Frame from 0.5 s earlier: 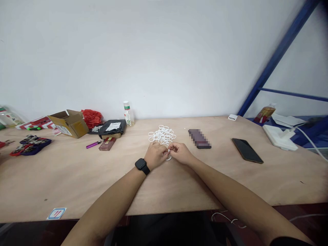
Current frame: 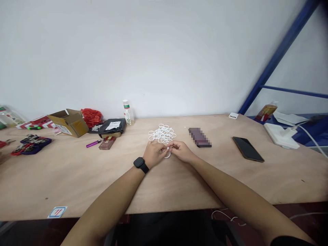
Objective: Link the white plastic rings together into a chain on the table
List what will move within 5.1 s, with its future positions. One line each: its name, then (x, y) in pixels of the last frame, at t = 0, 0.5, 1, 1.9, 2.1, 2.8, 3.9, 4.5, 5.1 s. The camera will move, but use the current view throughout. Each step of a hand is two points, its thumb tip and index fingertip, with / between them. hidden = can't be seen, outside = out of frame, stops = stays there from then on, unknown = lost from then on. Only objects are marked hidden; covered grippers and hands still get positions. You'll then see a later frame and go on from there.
white plastic ring: (167, 154) (168, 154) (165, 155) (166, 171) stops
white plastic ring: hidden hidden (164, 141) (167, 145) (167, 145) (166, 150) (166, 161) stops
left hand: (168, 149)/(167, 151) (169, 151)/(168, 152) (166, 150)/(168, 147) (165, 147)/(165, 149) (165, 147)/(166, 150) (163, 149)/(164, 154) (161, 149)/(161, 148) (164, 146)/(164, 141) (164, 150)/(165, 149)
right hand: (170, 150)/(167, 148) (169, 150)/(168, 149) (172, 147)/(168, 142) (170, 143)/(170, 146) (168, 146)/(167, 144) (167, 150)/(165, 153) (169, 149)/(162, 144) (169, 146)/(168, 147) (167, 147)/(167, 150)

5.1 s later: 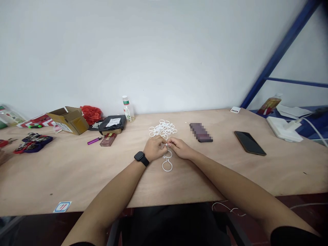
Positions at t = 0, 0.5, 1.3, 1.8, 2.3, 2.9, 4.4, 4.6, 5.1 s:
white plastic ring: (167, 146) (165, 144) (162, 156) (162, 156) (162, 156) (162, 156) (162, 156) hidden hidden
white plastic ring: hidden (164, 138) (169, 139) (170, 140) (171, 145) (172, 153) (172, 156) stops
white plastic ring: hidden hidden hidden hidden hidden (160, 141) (161, 148) (163, 157) (160, 163)
left hand: (165, 146)/(166, 145) (160, 140)/(163, 139) (165, 139)/(166, 142) (166, 139)/(166, 143) (166, 140)/(166, 143) (162, 144)/(160, 145) (161, 143)/(167, 143) (164, 147)/(169, 151) (171, 151)/(170, 151)
right hand: (168, 143)/(168, 146) (168, 145)/(167, 146) (171, 139)/(168, 135) (172, 140)/(167, 140) (173, 141)/(167, 141) (170, 144)/(167, 143) (168, 144)/(167, 145) (173, 138)/(170, 134) (172, 136)/(172, 134)

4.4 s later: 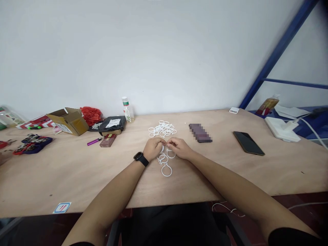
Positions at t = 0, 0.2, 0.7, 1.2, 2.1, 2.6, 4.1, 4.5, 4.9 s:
white plastic ring: (161, 148) (162, 157) (158, 164) stops
white plastic ring: hidden (172, 134) (170, 135) (164, 139) (163, 142) (163, 154) (162, 156) stops
white plastic ring: hidden hidden hidden hidden hidden (173, 135) (164, 143) (166, 142) (164, 148)
left hand: (161, 143)/(167, 144) (164, 148)/(168, 152) (171, 152)/(170, 152) (164, 140)/(165, 138) (161, 142)/(161, 143) (162, 147)/(167, 147) (164, 139)/(162, 146) (167, 142)/(164, 147) (167, 141)/(161, 150)
right hand: (168, 144)/(167, 145) (172, 138)/(170, 134) (172, 136)/(172, 135) (166, 139)/(165, 141) (163, 143)/(160, 145) (174, 135)/(170, 133) (166, 139)/(163, 140) (169, 140)/(166, 142) (171, 140)/(165, 135)

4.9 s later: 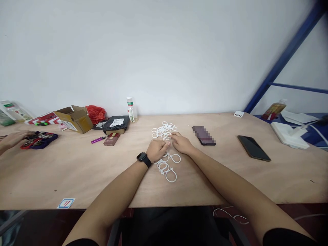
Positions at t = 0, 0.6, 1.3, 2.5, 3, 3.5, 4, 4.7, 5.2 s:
white plastic ring: hidden (165, 138) (167, 141) (163, 153) (163, 153) (163, 153) hidden hidden hidden
white plastic ring: hidden hidden hidden (167, 138) (167, 140) (167, 140) (169, 151) stops
left hand: (170, 143)/(164, 151) (165, 139)/(164, 136) (167, 141)/(166, 143) (164, 141)/(166, 137) (164, 141)/(166, 138) (165, 143)/(167, 140) (166, 149)/(171, 152) (172, 148)/(173, 150) (172, 153)/(173, 152)
right hand: (174, 142)/(168, 136) (169, 142)/(166, 143) (169, 141)/(166, 142) (171, 138)/(170, 140) (169, 139)/(170, 142) (170, 138)/(169, 141) (170, 143)/(163, 139) (170, 140)/(168, 139) (171, 141)/(168, 140)

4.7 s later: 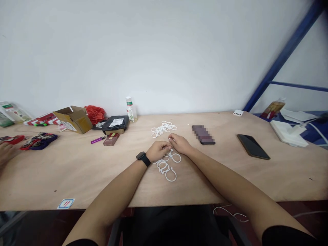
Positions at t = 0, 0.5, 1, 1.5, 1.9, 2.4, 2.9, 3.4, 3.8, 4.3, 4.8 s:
white plastic ring: hidden hidden hidden (160, 143) (159, 141) (165, 139) (167, 143) (173, 143) (170, 149) (174, 155) (174, 155)
left hand: (171, 148)/(173, 149) (172, 153)/(172, 152) (168, 151)/(171, 152) (160, 140)/(160, 140) (158, 141)/(157, 139) (162, 138)/(164, 139) (166, 141)/(167, 140) (167, 141)/(168, 141) (164, 140)/(165, 139) (161, 140)/(162, 138) (166, 141)/(168, 139)
right hand: (170, 140)/(168, 139) (171, 140)/(168, 140) (172, 141)/(170, 142) (171, 147)/(165, 146) (171, 147)/(165, 150) (169, 140)/(167, 135) (170, 140)/(167, 142) (174, 140)/(172, 143) (173, 144)/(168, 147) (171, 140)/(167, 136) (168, 140)/(166, 141)

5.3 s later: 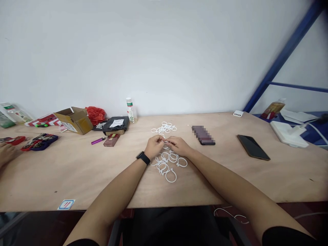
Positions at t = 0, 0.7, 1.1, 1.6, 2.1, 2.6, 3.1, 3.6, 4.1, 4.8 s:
white plastic ring: hidden hidden (161, 140) (163, 143) (166, 138) (167, 139) (168, 141) (169, 141) (168, 146) (168, 145)
left hand: (163, 142)/(164, 142) (164, 139)/(164, 136) (162, 141)/(162, 143) (161, 146)/(162, 142) (164, 140)/(166, 135) (166, 140)/(168, 140) (167, 142)/(170, 140) (167, 142)/(169, 139) (170, 147)/(167, 149) (171, 146)/(168, 147)
right hand: (166, 143)/(163, 144) (167, 141)/(167, 145) (169, 140)/(166, 141) (171, 139)/(167, 138) (168, 140)/(165, 137) (169, 140)/(167, 140) (169, 141)/(166, 141) (171, 140)/(166, 138) (170, 133)/(171, 135) (170, 126)/(173, 119)

